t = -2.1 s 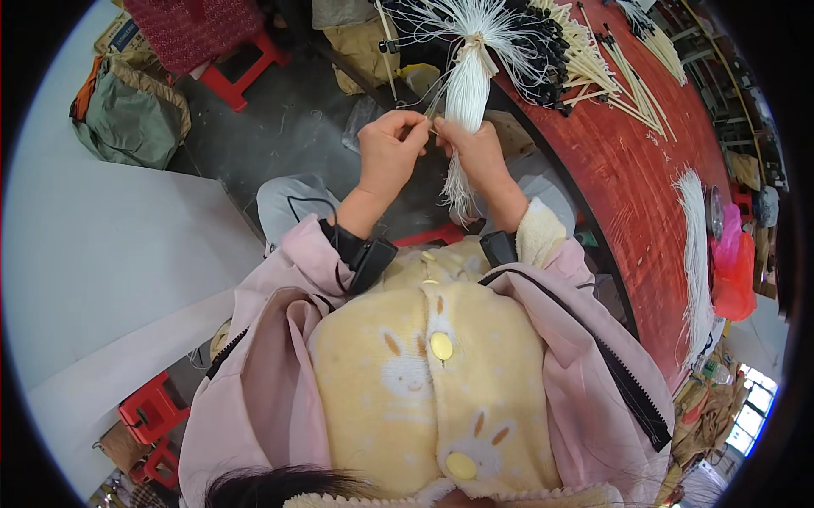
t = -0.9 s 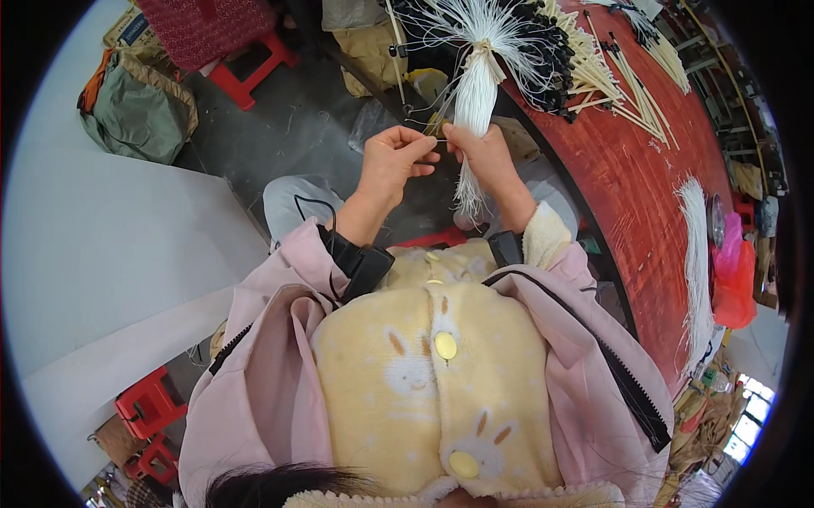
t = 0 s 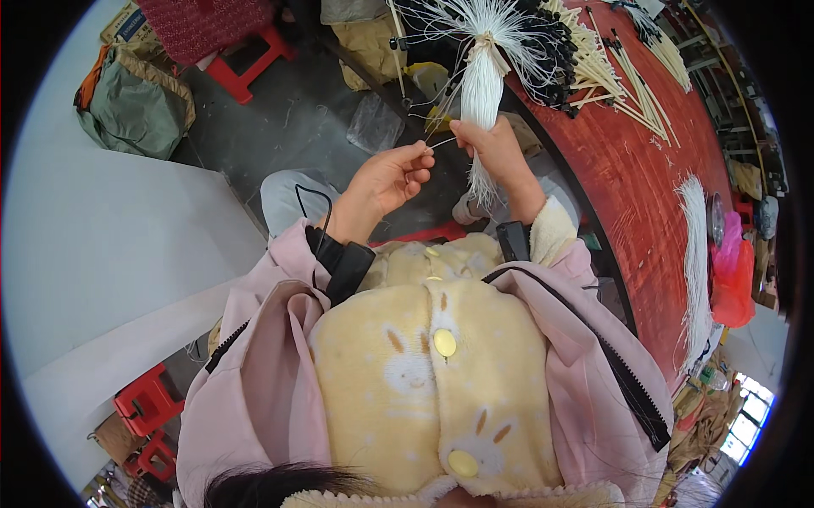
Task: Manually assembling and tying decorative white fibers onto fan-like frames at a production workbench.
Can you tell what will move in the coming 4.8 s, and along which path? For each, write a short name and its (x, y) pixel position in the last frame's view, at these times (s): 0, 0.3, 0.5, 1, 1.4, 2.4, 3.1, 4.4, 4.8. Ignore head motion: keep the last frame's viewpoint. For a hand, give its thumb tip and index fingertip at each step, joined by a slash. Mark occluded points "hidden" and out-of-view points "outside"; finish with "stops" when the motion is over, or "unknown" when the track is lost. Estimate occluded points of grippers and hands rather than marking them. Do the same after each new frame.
left hand: (420, 142)/(424, 154) (419, 141)/(421, 151) (418, 145)/(419, 154) (397, 133)/(399, 142) (448, 158)/(447, 159) (454, 157)/(445, 158) (420, 149)/(422, 145) (446, 136)/(442, 137) (446, 129)/(441, 129)

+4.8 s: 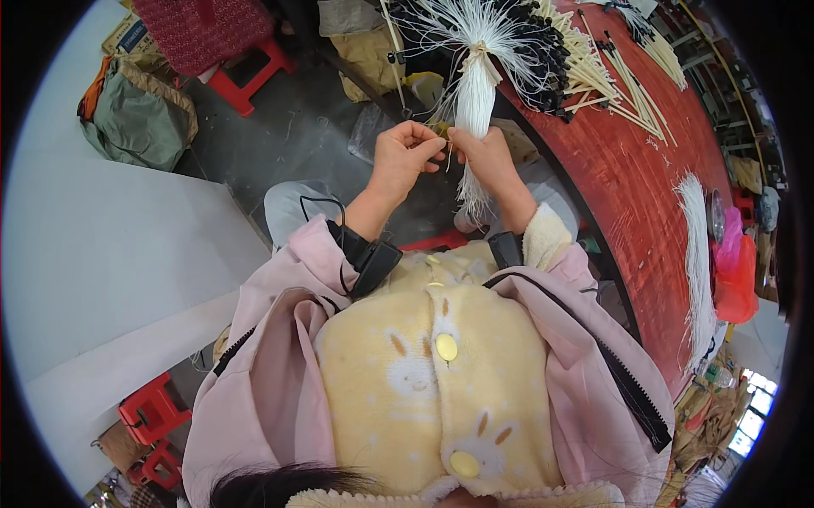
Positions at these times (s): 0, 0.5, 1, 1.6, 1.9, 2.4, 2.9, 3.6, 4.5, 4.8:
left hand: (442, 139)/(437, 139) (424, 131)/(425, 142) (419, 146)/(425, 159) (422, 157)/(424, 165) (393, 139)/(396, 146) (430, 159)/(437, 161) (436, 170)/(437, 175) (425, 138)/(431, 140) (435, 149)/(436, 148) (439, 147)/(439, 147)

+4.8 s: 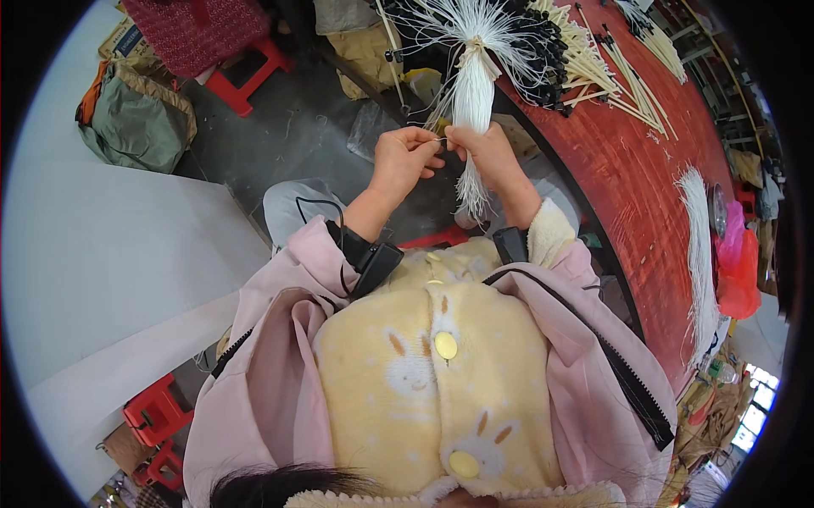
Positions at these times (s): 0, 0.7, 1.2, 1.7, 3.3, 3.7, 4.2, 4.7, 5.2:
left hand: (438, 143)/(438, 143) (422, 139)/(417, 140) (421, 141)/(420, 154) (415, 143)/(420, 155) (438, 164)/(439, 168) (431, 168)/(432, 166) (439, 119)/(442, 117) (432, 145)/(430, 143) (436, 144)/(433, 145)

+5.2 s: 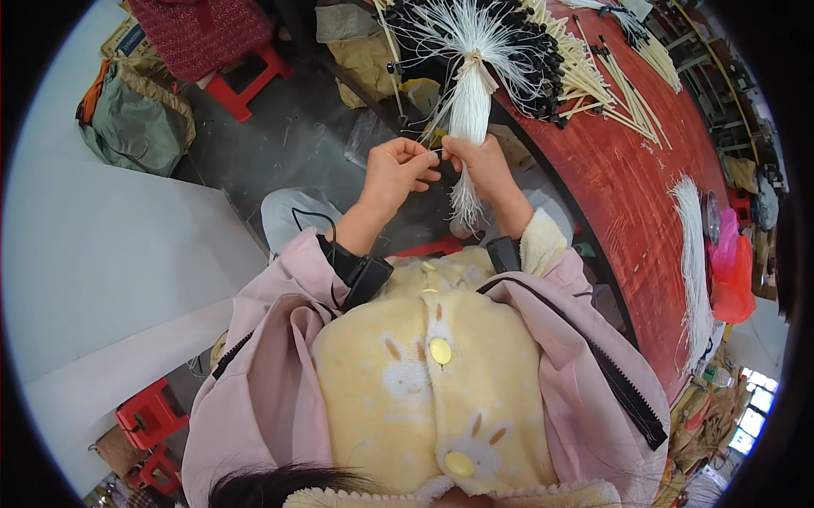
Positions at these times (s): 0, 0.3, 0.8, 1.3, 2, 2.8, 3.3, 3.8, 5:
left hand: (433, 155)/(430, 156) (423, 148)/(419, 148) (425, 147)/(421, 158) (404, 149)/(410, 163) (414, 159)/(416, 166) (420, 169)/(416, 167) (443, 169)/(447, 176) (429, 149)/(427, 149) (429, 151)/(427, 151)

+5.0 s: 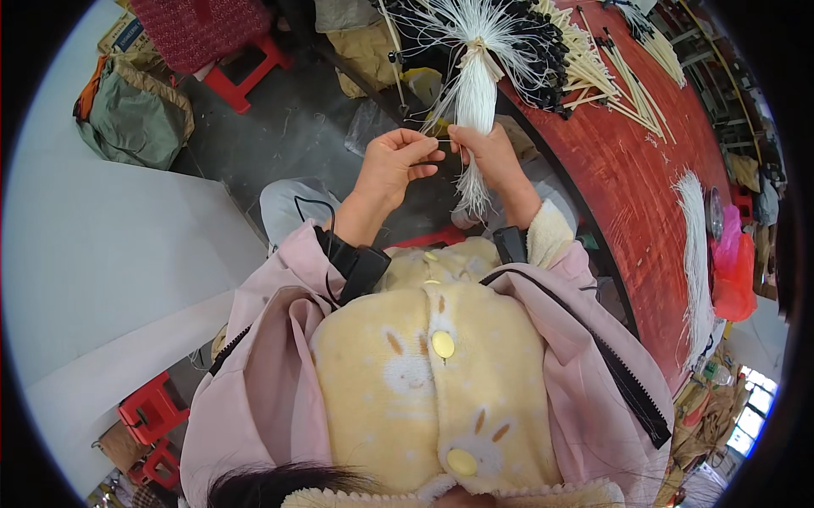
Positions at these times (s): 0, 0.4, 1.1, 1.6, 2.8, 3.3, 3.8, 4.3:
left hand: (432, 140)/(430, 141) (424, 135)/(426, 146) (417, 140)/(420, 152) (419, 144)/(419, 157) (427, 147)/(431, 157) (424, 154)/(427, 161) (445, 167)/(444, 169) (420, 177)/(421, 179)

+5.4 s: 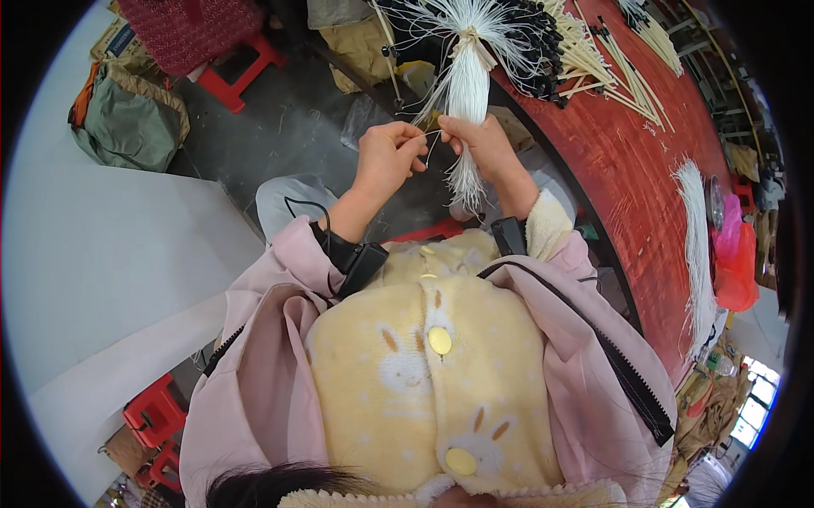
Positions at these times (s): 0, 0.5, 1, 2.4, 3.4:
left hand: (425, 140)/(423, 143) (423, 131)/(419, 133) (404, 126)/(406, 136) (381, 143)/(384, 148) (435, 151)/(437, 151)

